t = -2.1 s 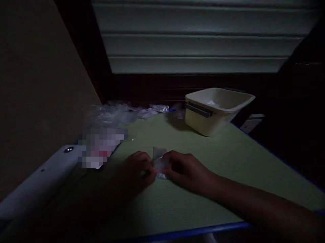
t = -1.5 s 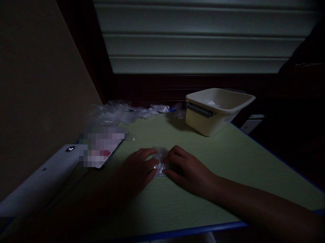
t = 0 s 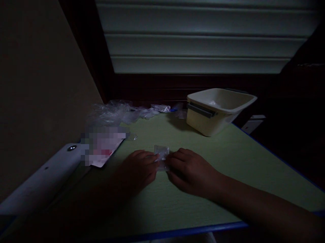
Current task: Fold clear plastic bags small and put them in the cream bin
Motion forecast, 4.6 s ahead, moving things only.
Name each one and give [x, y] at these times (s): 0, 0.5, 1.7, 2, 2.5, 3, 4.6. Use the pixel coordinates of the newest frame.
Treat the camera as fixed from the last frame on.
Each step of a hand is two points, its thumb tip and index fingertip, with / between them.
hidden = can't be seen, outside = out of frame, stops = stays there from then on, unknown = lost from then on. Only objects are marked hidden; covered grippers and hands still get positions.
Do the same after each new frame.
small folded clear plastic bag: [161, 158] [162, 159] [159, 162] [159, 163] [159, 163] [159, 162] [165, 167]
left hand: [153, 168]/[161, 167] [157, 170]/[164, 167] [151, 164]/[157, 156] [151, 166]/[158, 160] [153, 166]/[157, 170] [155, 171]/[159, 168] [158, 162]/[155, 172]
right hand: [170, 172]/[167, 171] [169, 169]/[166, 170] [169, 166]/[161, 158] [171, 167]/[160, 162] [165, 173]/[159, 172] [166, 168]/[162, 171] [164, 162]/[166, 164]

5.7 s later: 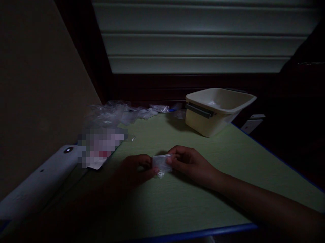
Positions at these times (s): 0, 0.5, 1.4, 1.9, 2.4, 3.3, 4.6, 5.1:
small folded clear plastic bag: [161, 165] [165, 163] [238, 90] [219, 91] [206, 103] [197, 112] hidden hidden
large crinkled clear plastic bag: hidden hidden hidden hidden hidden hidden [93, 145] [86, 156]
right hand: [164, 161]/[167, 162] [168, 158]/[169, 161] [244, 85]/[241, 90] [219, 86]/[219, 92] [205, 101]/[203, 101] [202, 108]/[200, 107] [149, 131]/[143, 129] [102, 151]/[97, 152]

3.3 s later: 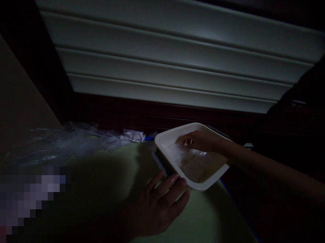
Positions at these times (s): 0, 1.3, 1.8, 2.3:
left hand: [178, 204]/[188, 194] [133, 231]/[133, 222] unknown
right hand: [181, 146]/[180, 144] [82, 201]/[80, 191] outside [59, 178]/[62, 166]

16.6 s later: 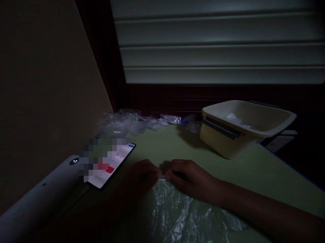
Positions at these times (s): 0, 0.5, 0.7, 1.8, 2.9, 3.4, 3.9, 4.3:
large crinkled clear plastic bag: [180, 211] [177, 205] [175, 201] [172, 184] [186, 180] [188, 180] [188, 180] [187, 177]
left hand: [158, 173]/[158, 179] [149, 159]/[148, 165] [147, 158]/[147, 163] [161, 199]/[163, 171] [158, 198]/[173, 190] [162, 205]/[177, 205] [159, 210]/[180, 206] [168, 208]/[173, 216]
right hand: [168, 176]/[165, 185] [170, 169]/[167, 175] [173, 164]/[170, 170] [177, 181]/[174, 158] [214, 189]/[201, 184] unknown

